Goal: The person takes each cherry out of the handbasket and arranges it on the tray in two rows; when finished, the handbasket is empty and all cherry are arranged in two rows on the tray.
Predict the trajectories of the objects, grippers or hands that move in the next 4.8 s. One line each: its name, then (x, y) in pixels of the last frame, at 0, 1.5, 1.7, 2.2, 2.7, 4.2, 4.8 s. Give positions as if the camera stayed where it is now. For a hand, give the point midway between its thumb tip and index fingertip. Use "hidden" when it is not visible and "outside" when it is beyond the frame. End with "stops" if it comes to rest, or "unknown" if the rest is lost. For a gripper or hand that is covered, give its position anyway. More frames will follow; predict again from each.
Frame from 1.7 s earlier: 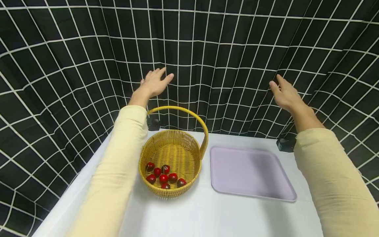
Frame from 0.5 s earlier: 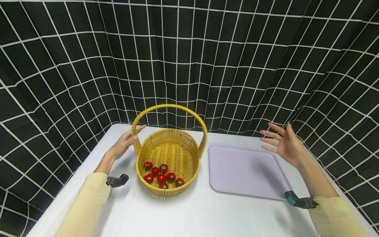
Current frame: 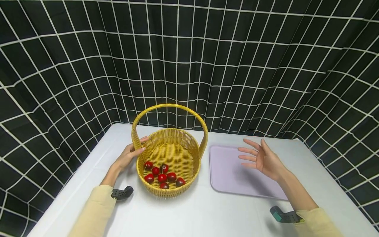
right hand: (255, 139) (199, 147) (191, 145) (178, 143) (173, 147) (164, 166) (164, 169)

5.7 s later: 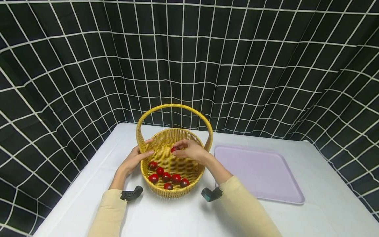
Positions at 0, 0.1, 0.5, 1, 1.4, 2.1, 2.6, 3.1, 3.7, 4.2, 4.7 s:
dark red cherry: (175, 150) (176, 150) (178, 153) (187, 160) (198, 164) (217, 165) (225, 159) (225, 157) stops
right hand: (177, 151) (178, 150) (179, 153) (189, 159) (200, 164) (221, 166) (228, 158) (229, 156) stops

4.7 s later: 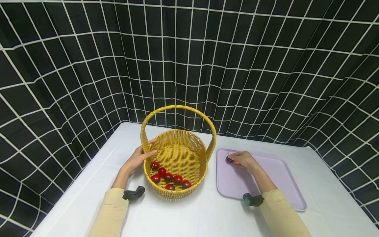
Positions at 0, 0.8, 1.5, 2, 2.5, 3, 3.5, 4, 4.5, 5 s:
right hand: (233, 158) (245, 148) (231, 152) (215, 160) (207, 163) (194, 157) (181, 163) (179, 166) (180, 173) (180, 187)

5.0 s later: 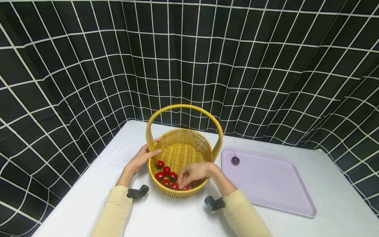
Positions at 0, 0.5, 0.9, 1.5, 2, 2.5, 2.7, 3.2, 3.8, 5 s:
red cherry: (175, 186) (176, 186) (180, 162) (199, 159) (234, 150) (248, 142) (247, 141) (251, 145) (251, 158) (249, 162)
right hand: (184, 187) (182, 184) (182, 162) (200, 159) (236, 148) (252, 141) (252, 141) (255, 144) (255, 157) (255, 162)

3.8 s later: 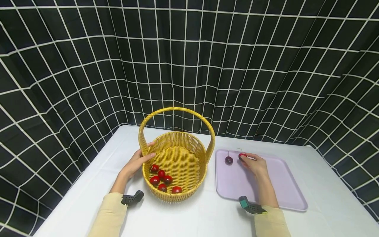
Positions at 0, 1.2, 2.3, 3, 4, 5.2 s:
right hand: (247, 156) (248, 161) (263, 137) (265, 130) (219, 141) (183, 160)

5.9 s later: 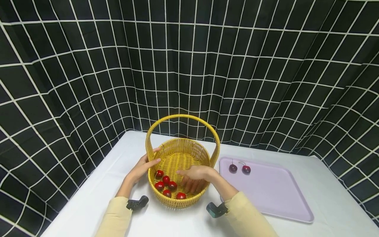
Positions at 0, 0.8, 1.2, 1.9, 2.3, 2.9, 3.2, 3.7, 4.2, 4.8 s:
red cherry: (181, 196) (181, 196) (181, 196) (177, 194) (176, 189) (182, 181) (188, 176) (200, 177) (219, 171) (241, 156)
right hand: (183, 180) (179, 187) (178, 191) (177, 190) (177, 184) (184, 180) (190, 176) (203, 177) (223, 172) (245, 156)

